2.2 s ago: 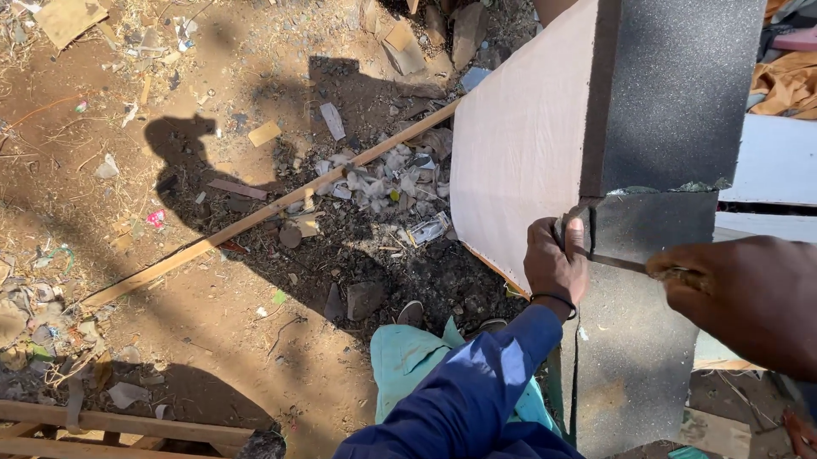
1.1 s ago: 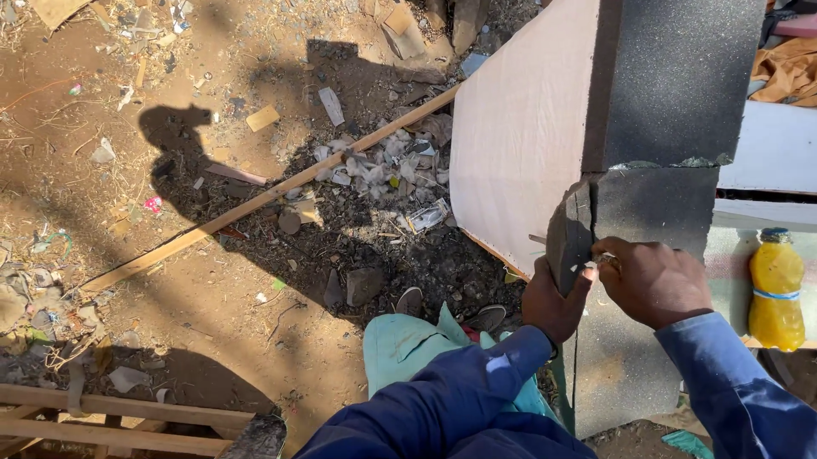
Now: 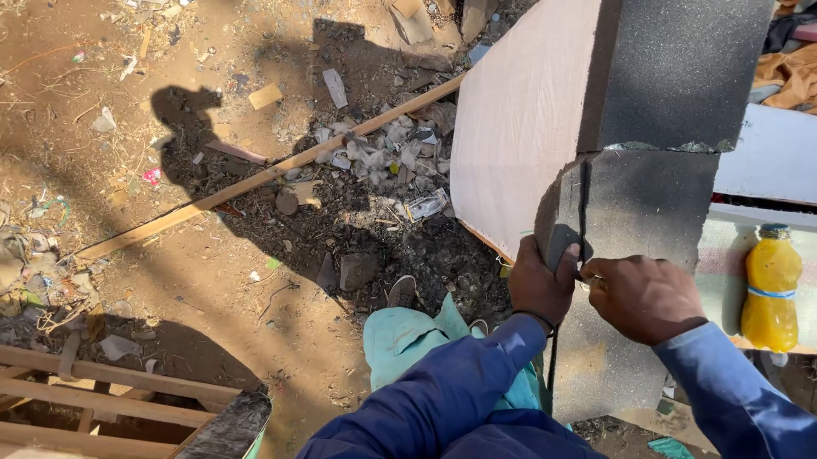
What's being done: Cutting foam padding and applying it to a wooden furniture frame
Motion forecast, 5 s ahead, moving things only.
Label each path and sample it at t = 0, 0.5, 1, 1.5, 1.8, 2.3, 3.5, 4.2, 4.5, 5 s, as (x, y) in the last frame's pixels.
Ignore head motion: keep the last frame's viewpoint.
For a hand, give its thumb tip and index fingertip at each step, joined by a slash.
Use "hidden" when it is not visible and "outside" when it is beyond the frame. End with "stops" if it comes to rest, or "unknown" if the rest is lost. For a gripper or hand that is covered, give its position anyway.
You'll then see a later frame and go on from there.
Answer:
hacksaw blade with wrapped handle: (585, 278) (585, 288) (602, 303) (613, 324) (619, 342) (610, 330) (627, 350) (632, 361) (655, 364) (678, 372)
L-shaped grey foam offcut: (558, 268) (547, 265) (558, 272) (554, 275) (555, 271) (555, 260) (552, 249) (545, 246) stops
left hand: (573, 245)/(545, 249) (574, 299)/(545, 278) (571, 307)/(544, 309) (568, 307)/(539, 310) (570, 304)/(538, 304) (573, 305)/(538, 306) (576, 305)/(536, 300) stops
right hand: (596, 283)/(592, 280) (594, 291)/(588, 281) (614, 309)/(608, 298) (639, 333)/(622, 317) (644, 356)/(624, 334) (617, 335)/(606, 324) (652, 362)/(625, 344) (668, 363)/(647, 365) (695, 375)/(663, 367) (718, 375)/(681, 364)

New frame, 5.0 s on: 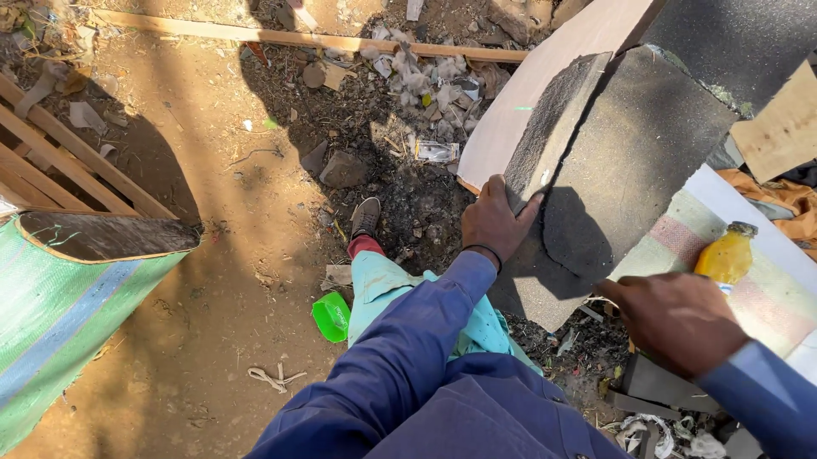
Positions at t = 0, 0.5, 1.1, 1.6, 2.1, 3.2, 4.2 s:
hacksaw blade with wrapped handle: (595, 296) (609, 305) (617, 343) (565, 344) (654, 243) (736, 209) outside
L-shaped grey foam offcut: (526, 210) (522, 211) (471, 180) (395, 96) (354, 100) stops
left hand: (539, 197)/(503, 187) (538, 198)/(502, 188) (481, 169)/(470, 168) (463, 110)/(427, 103) (568, 175)/(545, 164) (566, 215)/(524, 186) (709, 172)/(733, 112)
right hand: (629, 305)/(601, 291) (652, 325)/(620, 303) (647, 381)/(641, 359) (615, 404)/(604, 374) (694, 343)/(699, 308) (723, 316)/(743, 293) (810, 361)/(801, 337)

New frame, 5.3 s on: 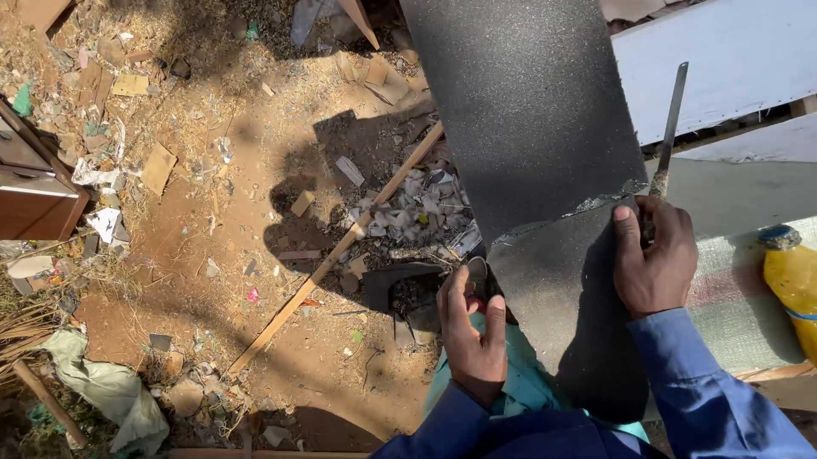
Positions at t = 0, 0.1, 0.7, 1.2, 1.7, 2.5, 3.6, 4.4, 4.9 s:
hacksaw blade with wrapped handle: (668, 147) (658, 128) (658, 124) (641, 131) (626, 137) (621, 131) (718, 197) (712, 199) hidden
left hand: (497, 303)/(463, 272) (506, 295)/(481, 263) (517, 287)/(485, 252) (494, 264)/(453, 234) (649, 166)/(627, 147) (639, 179)/(618, 165) outside (499, 177)/(499, 121) outside
right hand: (624, 211)/(637, 201) (626, 215)/(640, 209) (626, 219)/(633, 224) (616, 209)/(621, 202) (606, 201)/(618, 199) (602, 203)/(612, 199) (770, 269)/(765, 255) (803, 303)/(800, 271) unknown

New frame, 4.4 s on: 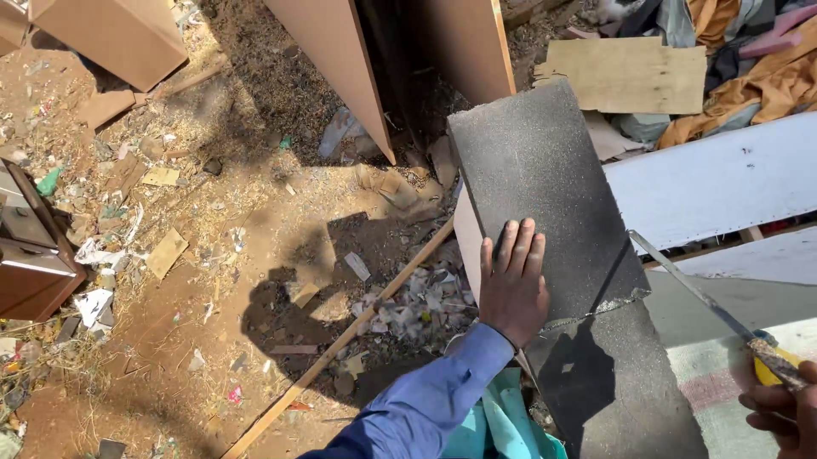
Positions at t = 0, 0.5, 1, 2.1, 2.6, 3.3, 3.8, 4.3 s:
hacksaw blade with wrapped handle: (715, 306) hidden hidden (507, 118) (500, 117) (490, 116) (487, 118) (469, 135)
narrow dark foam strip: hidden hidden (477, 127) (461, 137) (461, 141) (458, 141) (450, 147) (455, 152)
left hand: (541, 278)/(542, 235) (498, 103)/(472, 77) (490, 98)/(497, 121) (469, 106)/(467, 137) (471, 106)/(468, 132) (464, 110)/(465, 128) (459, 127)/(448, 149) (462, 132)/(453, 151)

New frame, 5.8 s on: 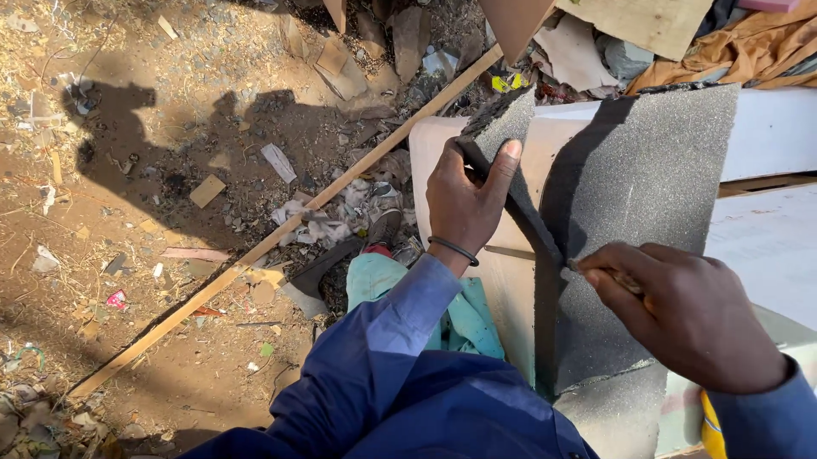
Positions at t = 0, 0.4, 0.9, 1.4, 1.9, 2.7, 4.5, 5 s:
hacksaw blade with wrapped handle: (572, 265) (572, 296) (603, 347) (634, 406) (578, 392) (604, 445) hidden hidden
narrow dark foam strip: (508, 185) (494, 209) (480, 220) (466, 222) (462, 231) (281, 132) (405, 221) hidden
left hand: (514, 153)/(486, 169) (491, 161)/(466, 178) (474, 167)/(455, 178) (453, 166)/(435, 180) (441, 170)/(420, 187) (315, 178)/(305, 188) (557, 129)/(531, 79) (697, 32)/(652, 42)
right hand: (610, 286)/(599, 278) (607, 321)/(597, 311) (660, 396)/(641, 369) outside/(671, 442) (601, 427)/(594, 407) outside unknown

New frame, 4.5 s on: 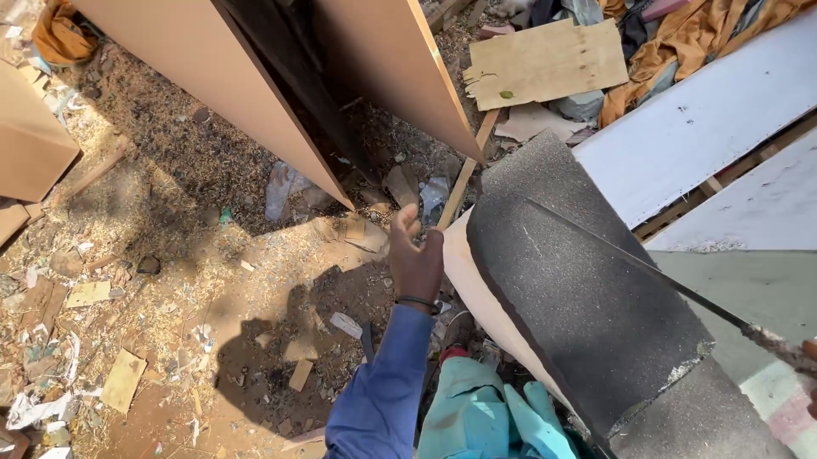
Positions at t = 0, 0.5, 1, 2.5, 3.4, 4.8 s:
hacksaw blade with wrapped handle: hidden hidden (698, 169) (606, 147) (589, 166) (564, 155)
left hand: (436, 230)/(412, 208) (487, 131)/(487, 140) (589, 179)/(542, 167) (594, 178)/(560, 175) (588, 173)/(562, 175) (544, 151)/(518, 177)

